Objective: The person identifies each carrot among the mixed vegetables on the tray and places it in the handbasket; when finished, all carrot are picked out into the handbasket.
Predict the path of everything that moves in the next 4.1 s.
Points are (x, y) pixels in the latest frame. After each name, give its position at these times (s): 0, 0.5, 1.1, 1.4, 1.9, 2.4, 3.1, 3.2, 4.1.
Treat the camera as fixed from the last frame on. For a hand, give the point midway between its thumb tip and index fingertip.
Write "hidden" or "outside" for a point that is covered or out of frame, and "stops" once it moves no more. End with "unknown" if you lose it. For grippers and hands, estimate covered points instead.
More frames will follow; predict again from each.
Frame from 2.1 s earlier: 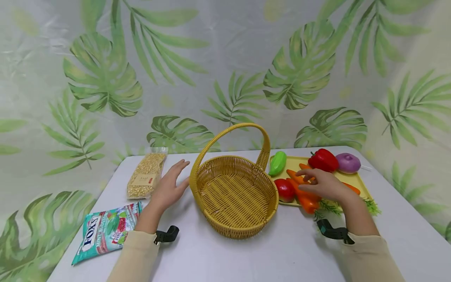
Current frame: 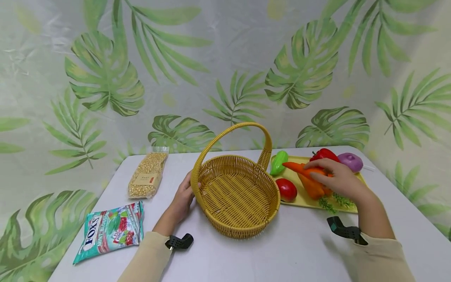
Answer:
dark orange carrot with leaves: (304, 170) (295, 169) (271, 174) (262, 175) (243, 186) (234, 193) (224, 203) stops
right hand: (308, 172) (305, 168) (288, 175) (275, 177) (257, 189) (242, 195) (232, 206) (232, 207) (242, 183)

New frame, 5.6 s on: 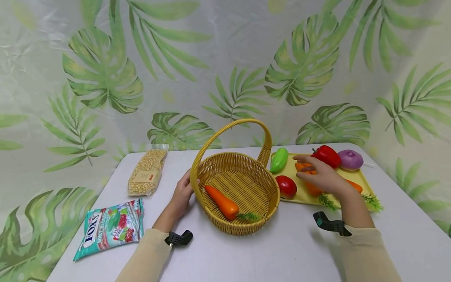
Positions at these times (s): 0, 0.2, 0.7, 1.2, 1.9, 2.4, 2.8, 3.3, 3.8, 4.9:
light orange carrot with leaves: (309, 182) (309, 182) (309, 182) (306, 180) (298, 182) (299, 178) (303, 170) (299, 162) (296, 162) (278, 166)
right hand: (297, 165) (301, 166) (307, 170) (304, 174) (295, 183) (300, 181) (302, 175) (303, 168) (302, 168) (290, 172)

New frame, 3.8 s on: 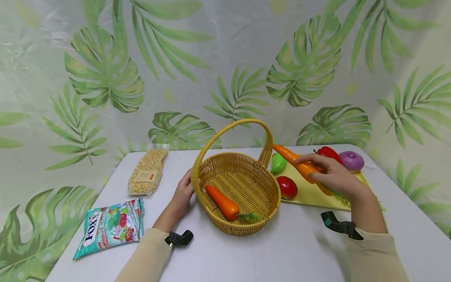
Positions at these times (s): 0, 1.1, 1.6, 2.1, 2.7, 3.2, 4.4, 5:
light orange carrot with leaves: (297, 162) (279, 167) (269, 169) (255, 177) (246, 179) (240, 183) (229, 193) (231, 194)
right hand: (303, 169) (291, 173) (277, 175) (264, 182) (253, 183) (246, 186) (239, 192) (251, 177)

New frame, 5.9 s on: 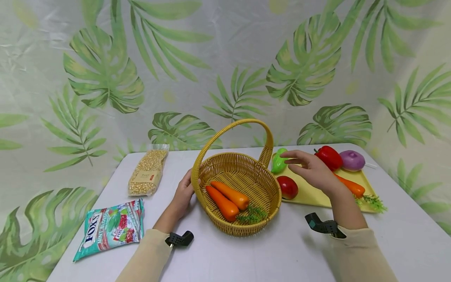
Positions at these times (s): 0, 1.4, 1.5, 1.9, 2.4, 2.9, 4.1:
light orange carrot with leaves: (321, 179) (321, 179) (321, 179) (321, 179) (321, 179) (320, 180) (314, 173)
right hand: (286, 161) (306, 169) (307, 170) (313, 167) (319, 167) (319, 174) (316, 175)

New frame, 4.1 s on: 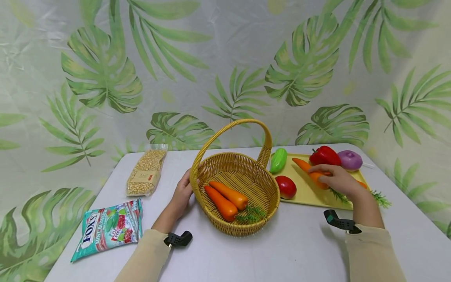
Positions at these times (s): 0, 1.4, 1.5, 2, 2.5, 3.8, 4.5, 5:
light orange carrot with leaves: (312, 173) (299, 169) (297, 170) (280, 174) (259, 173) (236, 185) stops
right hand: (314, 175) (311, 167) (310, 169) (292, 172) (267, 173) (243, 185) (244, 184) (255, 175)

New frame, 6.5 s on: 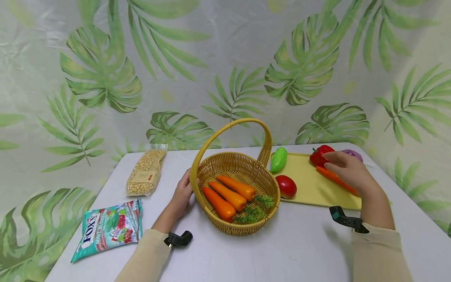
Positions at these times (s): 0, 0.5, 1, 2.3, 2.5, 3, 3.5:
dark orange carrot with leaves: (340, 181) (340, 181) (339, 179) (319, 181) (319, 180) (313, 171) (306, 171)
right hand: (324, 160) (335, 164) (338, 174) (321, 181) (319, 181) (313, 176) (309, 172)

